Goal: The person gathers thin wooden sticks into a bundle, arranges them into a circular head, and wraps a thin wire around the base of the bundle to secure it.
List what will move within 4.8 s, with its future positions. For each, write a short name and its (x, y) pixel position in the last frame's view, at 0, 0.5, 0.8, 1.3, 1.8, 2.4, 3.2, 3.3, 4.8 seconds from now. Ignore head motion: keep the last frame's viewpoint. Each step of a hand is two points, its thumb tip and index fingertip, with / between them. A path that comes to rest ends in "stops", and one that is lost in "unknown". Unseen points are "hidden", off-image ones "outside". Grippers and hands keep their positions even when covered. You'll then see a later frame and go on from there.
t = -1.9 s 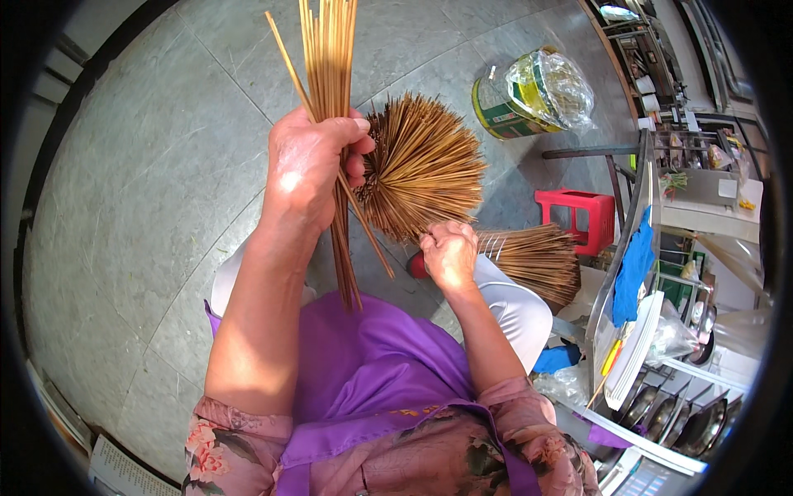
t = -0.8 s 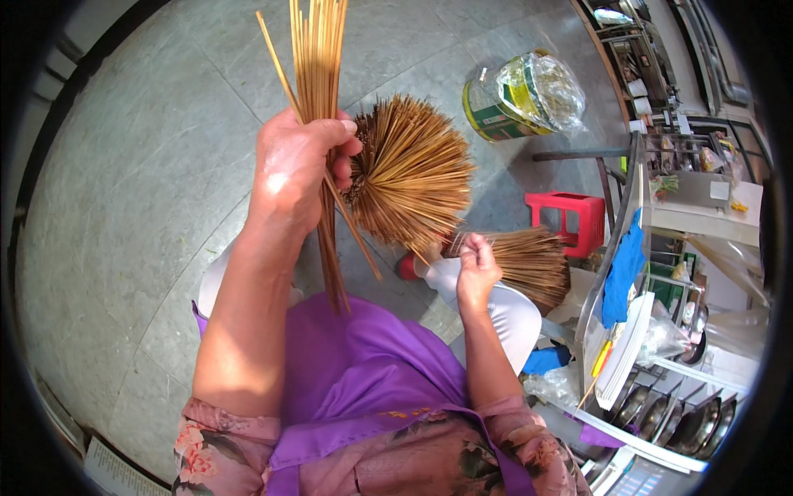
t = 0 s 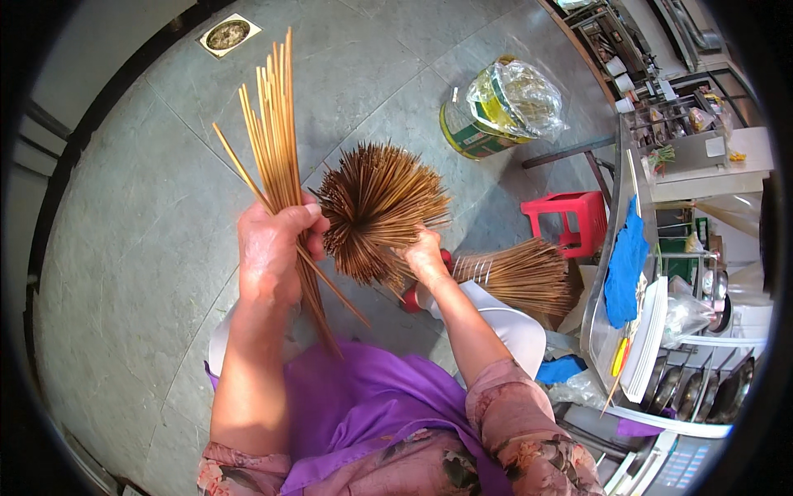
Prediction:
small bunch of wooden sticks: (292, 211) (304, 209) (295, 211) (293, 208) (300, 210) (309, 212) (307, 207) (308, 207) (315, 207)
left hand: (309, 206)/(307, 202) (323, 212)/(324, 208) (316, 211)/(317, 207) (313, 210)/(313, 207) (322, 217)/(320, 213) (333, 220)/(332, 214) stops
right hand: (396, 235)/(396, 223) (382, 227)/(387, 217) (394, 239)/(396, 233) (436, 248)/(432, 237) (446, 200)/(437, 202) (420, 191)/(404, 194) (416, 208)/(405, 205) (417, 207)/(406, 205) (404, 182)/(403, 174)

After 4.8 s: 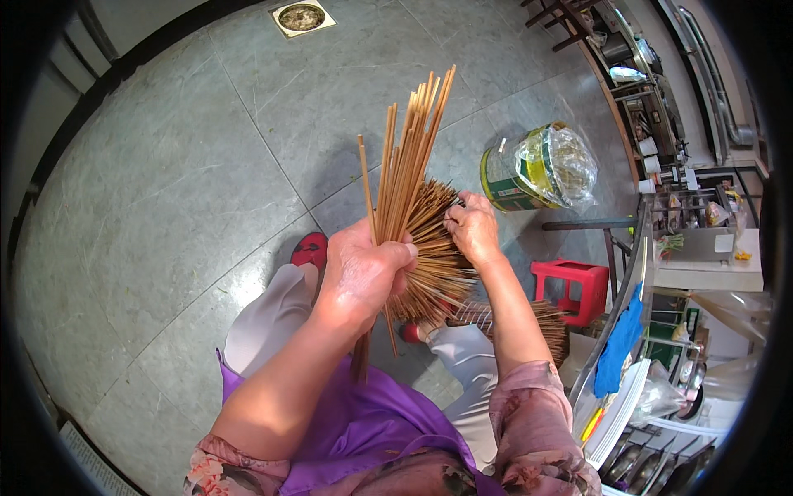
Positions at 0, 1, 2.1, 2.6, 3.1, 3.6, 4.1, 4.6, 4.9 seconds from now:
small bunch of wooden sticks: (389, 232) (440, 257) hidden (378, 233) (385, 235) stops
single brown wooden stick: hidden (519, 253) hidden (414, 189) (422, 203) (425, 206) (427, 206) (425, 200) (425, 197)
left hand: (410, 246)/(406, 241) (454, 276)/(453, 272) unknown
right hand: (451, 222)/(452, 214) (598, 237)/(598, 215) (457, 270)/(456, 266) (448, 271)/(449, 265) (447, 273)/(447, 266) (451, 277)/(451, 268) (464, 274)/(461, 268) (471, 280)/(471, 274) (471, 281)/(472, 278)

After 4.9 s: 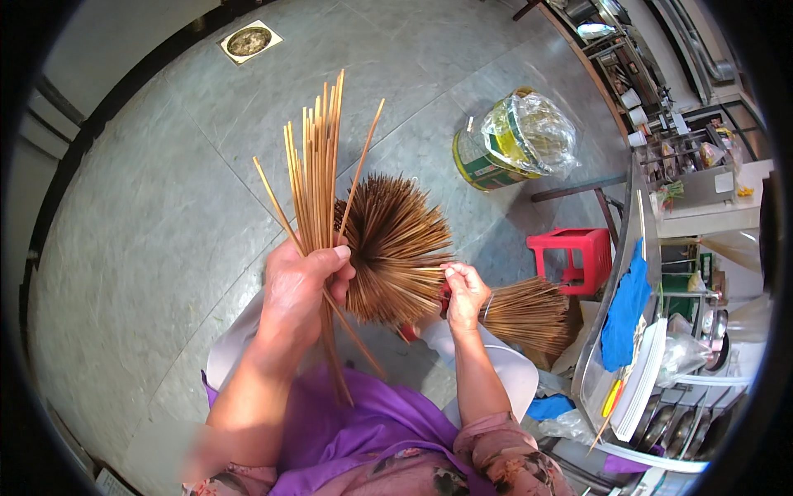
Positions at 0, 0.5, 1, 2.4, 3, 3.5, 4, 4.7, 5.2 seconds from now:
small bunch of wooden sticks: (318, 242) (310, 239) (295, 233) (280, 244) (291, 238) stops
single brown wooden stick: (351, 198) (339, 194) (319, 188) (295, 201) (312, 198) stops
single pale wooden stick: hidden hidden hidden hidden hidden (419, 262) (437, 268) (435, 270) (483, 275)
left hand: (341, 249)/(342, 243) (334, 243)/(334, 238) (318, 234)/(318, 230) (296, 226)/(296, 223) (309, 233)/(308, 231) stops
right hand: (449, 271)/(449, 267) (451, 269)/(450, 269) (448, 275)/(446, 274) (460, 302)/(462, 292) (458, 293)/(459, 285) (448, 266)/(450, 260) (477, 267)/(477, 262) (476, 267)/(478, 263) (581, 269)/(575, 266)

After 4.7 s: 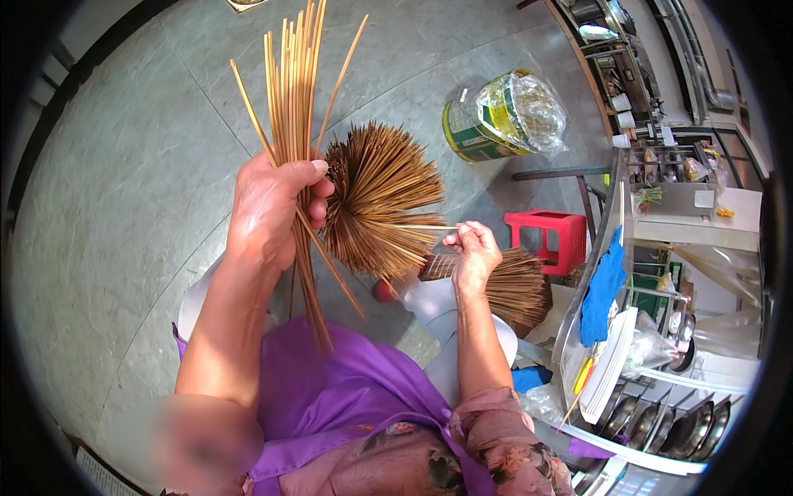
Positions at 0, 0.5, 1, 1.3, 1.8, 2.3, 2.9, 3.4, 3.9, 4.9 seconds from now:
small bunch of wooden sticks: (294, 167) (299, 170) (318, 181) (318, 181) (337, 186) (362, 197) (341, 193) (298, 162) (314, 179) (387, 250)
single brown wooden stick: (325, 126) (329, 129) (355, 132) (358, 127) (374, 148) (416, 165) (375, 147) (324, 130) (334, 117) hidden
single pale wooden stick: (424, 227) (472, 235) (475, 323) (457, 328) (452, 328) (432, 307) (470, 278) (529, 262) (411, 247) hidden
left hand: (319, 162)/(315, 161) (323, 163)/(318, 160) (341, 175)/(340, 173) (340, 174)/(339, 173) (359, 184)/(358, 180) (389, 209)/(385, 204) (368, 186)/(363, 183) (324, 159)/(319, 158) (337, 164)/(337, 158) (357, 188)/(354, 178)
right hand: (465, 228)/(467, 224) (568, 240)/(562, 237) (580, 242)/(573, 238) (525, 249)/(525, 239) (503, 256)/(500, 243) (436, 286)/(430, 272) (490, 249)/(488, 233) (552, 263)/(557, 255) (449, 254)/(451, 239) (392, 290)/(405, 254)

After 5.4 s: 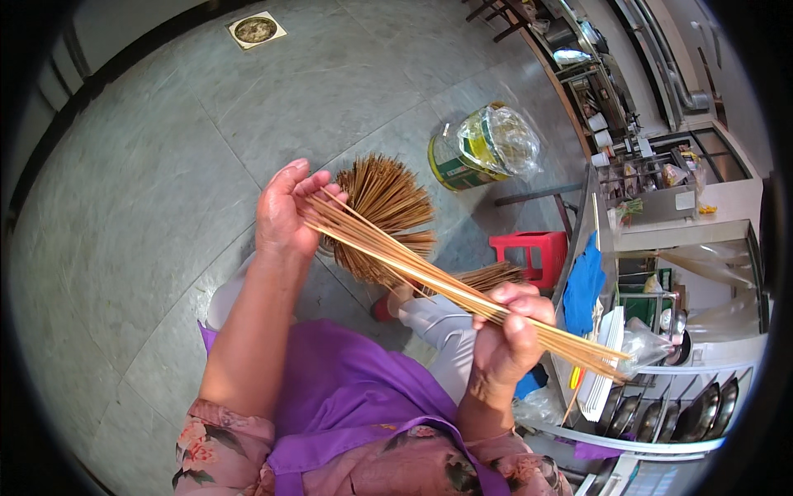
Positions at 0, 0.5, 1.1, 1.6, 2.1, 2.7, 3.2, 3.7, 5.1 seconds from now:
small bunch of wooden sticks: (452, 288) (504, 312) (501, 311) (485, 307) (460, 249) (408, 237) hidden hidden hidden
left hand: (307, 167)/(314, 169) (403, 256)/(396, 248) (416, 317)/(423, 306) (417, 300)/(424, 289) (443, 306)/(450, 292) (448, 299)/(448, 288) (445, 285)/(446, 274) (434, 280)/(438, 264) (381, 235)/(378, 232)
right hand: (512, 322)/(514, 304) (535, 310)/(539, 302) (542, 313)/(542, 294) (566, 322)/(565, 310) (504, 253)/(508, 248) (409, 247)/(416, 225) (401, 249)/(405, 228) (392, 224)/(392, 220) (388, 218)/(393, 192)

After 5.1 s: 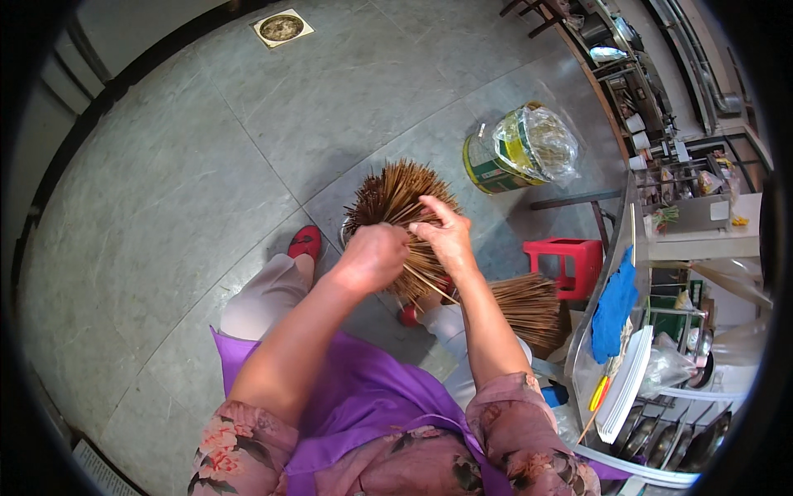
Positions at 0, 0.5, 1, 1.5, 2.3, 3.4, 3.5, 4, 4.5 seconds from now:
large fanned bundle of sticks: (401, 223) (401, 223) (384, 231) (396, 227) (383, 229) (391, 219) (392, 218) (400, 222) (406, 223)
single pale wooden stick: (429, 284) (429, 284) (416, 288) (415, 250) (430, 282) hidden hidden hidden hidden
left hand: (406, 247)/(403, 242) (334, 209)/(334, 190) (341, 273)/(334, 249) (366, 233)/(376, 199) (326, 250)/(323, 227) (357, 207)/(367, 192) (347, 205)/(357, 187) (328, 187)/(318, 171) (393, 188)/(372, 169)
right hand: (415, 227)/(422, 199) (473, 249)/(487, 220) (403, 278)/(409, 265) (398, 244)/(406, 221) (389, 299)/(393, 287) (407, 250)/(407, 238) (418, 259)/(416, 250) (427, 290)/(430, 282) (382, 241)/(399, 220)

